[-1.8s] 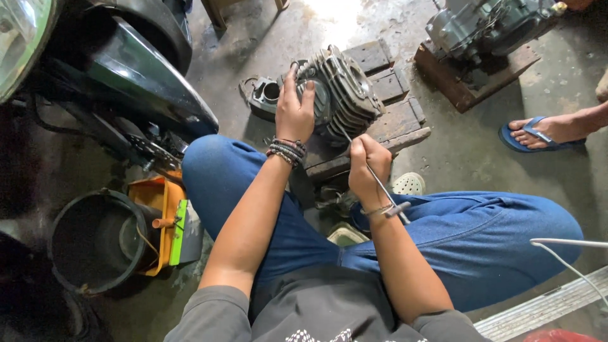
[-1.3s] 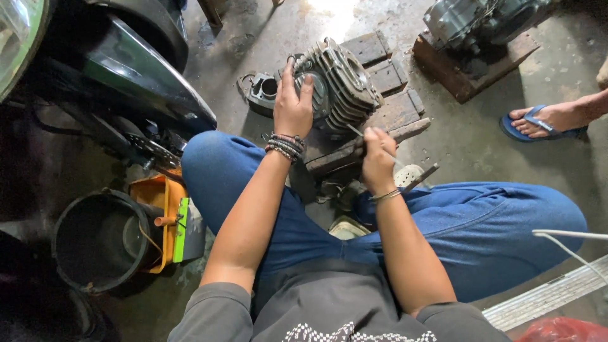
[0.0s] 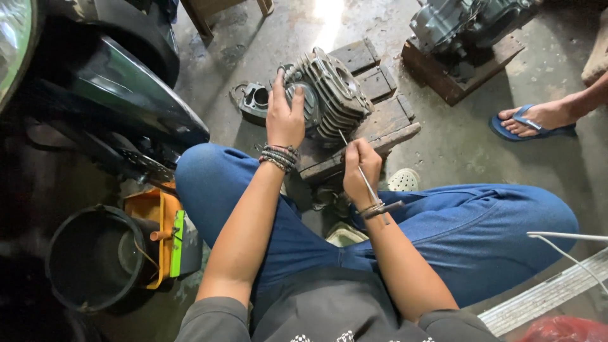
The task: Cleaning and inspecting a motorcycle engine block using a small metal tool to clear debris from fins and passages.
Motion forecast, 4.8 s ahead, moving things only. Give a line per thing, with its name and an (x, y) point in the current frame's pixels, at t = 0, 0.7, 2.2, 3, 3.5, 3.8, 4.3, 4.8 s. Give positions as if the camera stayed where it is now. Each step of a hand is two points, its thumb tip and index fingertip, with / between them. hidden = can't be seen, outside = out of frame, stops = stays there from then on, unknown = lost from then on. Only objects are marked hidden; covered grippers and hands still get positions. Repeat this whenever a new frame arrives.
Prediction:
metal T-handle tool: (364, 177) (365, 175) (377, 170) (358, 178) (357, 175) (362, 177) (367, 174) (360, 173)
right hand: (352, 143)/(346, 155) (354, 143)/(348, 148) (363, 142)/(357, 150) (344, 148)/(338, 151) (333, 148)/(325, 159) (345, 148)/(339, 155) (349, 145)/(341, 156) (341, 143)/(336, 153)

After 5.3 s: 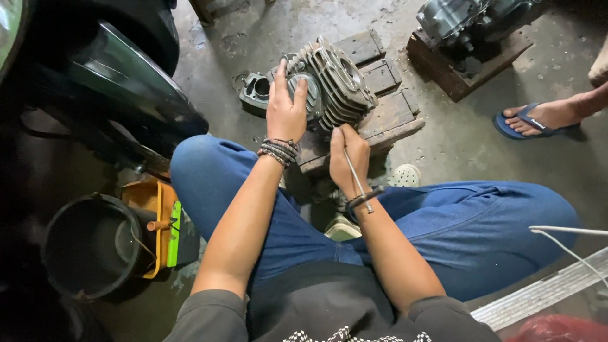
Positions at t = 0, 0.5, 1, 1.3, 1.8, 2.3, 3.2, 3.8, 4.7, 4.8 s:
metal T-handle tool: (353, 171) (356, 170) (363, 169) (362, 168) (375, 167) (360, 175) (367, 175) (363, 174) (355, 173) (367, 171)
right hand: (337, 132)/(335, 141) (338, 134)/(334, 143) (339, 134)/(337, 151) (340, 136)/(339, 155) (355, 137)/(351, 153) (345, 143)/(341, 159) (356, 145)/(349, 150) (344, 142)/(339, 159) (334, 140)/(330, 159) (344, 141)/(340, 157)

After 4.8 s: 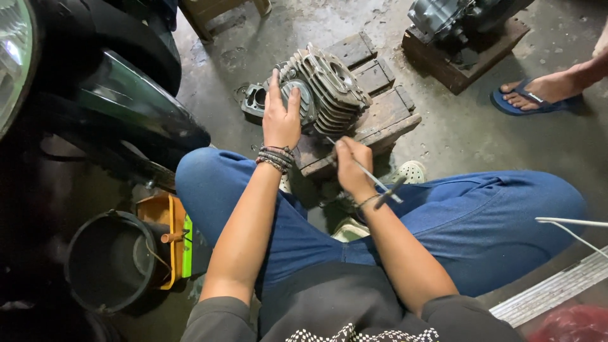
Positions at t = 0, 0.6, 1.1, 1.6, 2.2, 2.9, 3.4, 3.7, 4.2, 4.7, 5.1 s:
right hand: (340, 141)/(338, 158) (341, 134)/(336, 151) (343, 141)/(338, 156) (358, 136)/(352, 154) (343, 137)/(338, 155) (341, 137)/(336, 155) (341, 133)/(341, 152) (338, 132)/(336, 152) (356, 140)/(349, 154) (356, 137)/(353, 151) (355, 134)/(354, 147)

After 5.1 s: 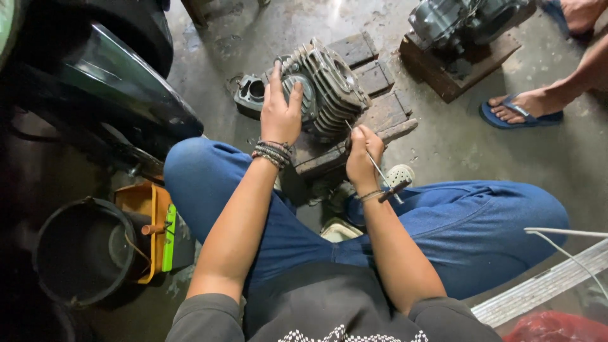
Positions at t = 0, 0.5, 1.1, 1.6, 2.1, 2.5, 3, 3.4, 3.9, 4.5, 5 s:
metal T-handle tool: (374, 162) (367, 162) (368, 155) (371, 154) (370, 158) (366, 156) (363, 159) (376, 161) (379, 155) (380, 158) (379, 149)
right hand: (358, 132)/(355, 145) (346, 130)/(343, 147) (342, 123)/(340, 142) (350, 123)/(345, 134) (354, 128)/(351, 140) (353, 125)/(350, 139) (343, 128)/(338, 140) (362, 132)/(358, 146) (365, 125)/(365, 140) (359, 124)/(351, 141) (362, 119)/(359, 134)

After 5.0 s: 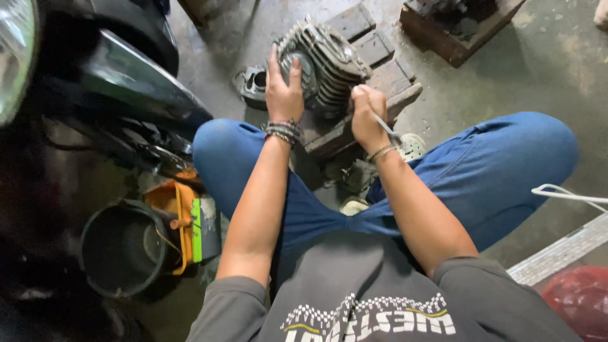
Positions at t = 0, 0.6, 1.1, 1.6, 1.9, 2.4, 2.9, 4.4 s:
metal T-handle tool: (379, 120) (375, 124) (376, 121) (395, 115) (378, 123) (377, 120) (388, 123) (381, 126)
right hand: (359, 91)/(357, 107) (350, 93)/(347, 111) (356, 92)/(357, 109) (366, 88)/(367, 112) (349, 91)/(349, 116) (353, 90)/(350, 112) (363, 93)/(363, 117) (352, 98)/(349, 121)

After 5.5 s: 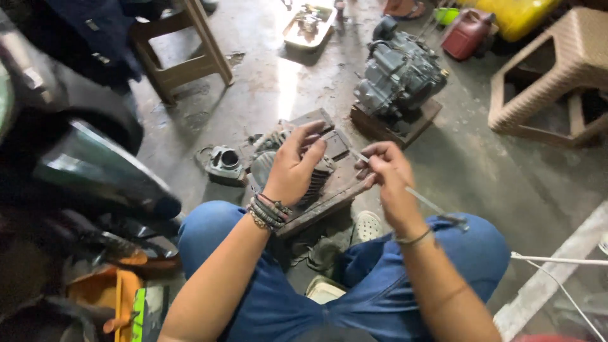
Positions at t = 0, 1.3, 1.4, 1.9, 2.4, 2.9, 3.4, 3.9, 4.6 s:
metal T-handle tool: (411, 191) (481, 206) (461, 195) (361, 191) (355, 203) (356, 195) (360, 197) (359, 186) (362, 190)
left hand: (325, 142)/(324, 121) (420, 122)/(410, 123) (399, 116)/(395, 111) (294, 101)/(288, 87) (296, 113)/(287, 99) (294, 113)/(283, 95) (286, 108)/(278, 102) stops
right hand: (373, 156)/(365, 151) (450, 169)/(452, 162) (431, 167)/(431, 153) (339, 171)/(337, 164) (332, 179)/(330, 172) (331, 173)/(330, 164) (334, 176)/(331, 168) (334, 170)/(326, 164) (337, 172)/(330, 169)

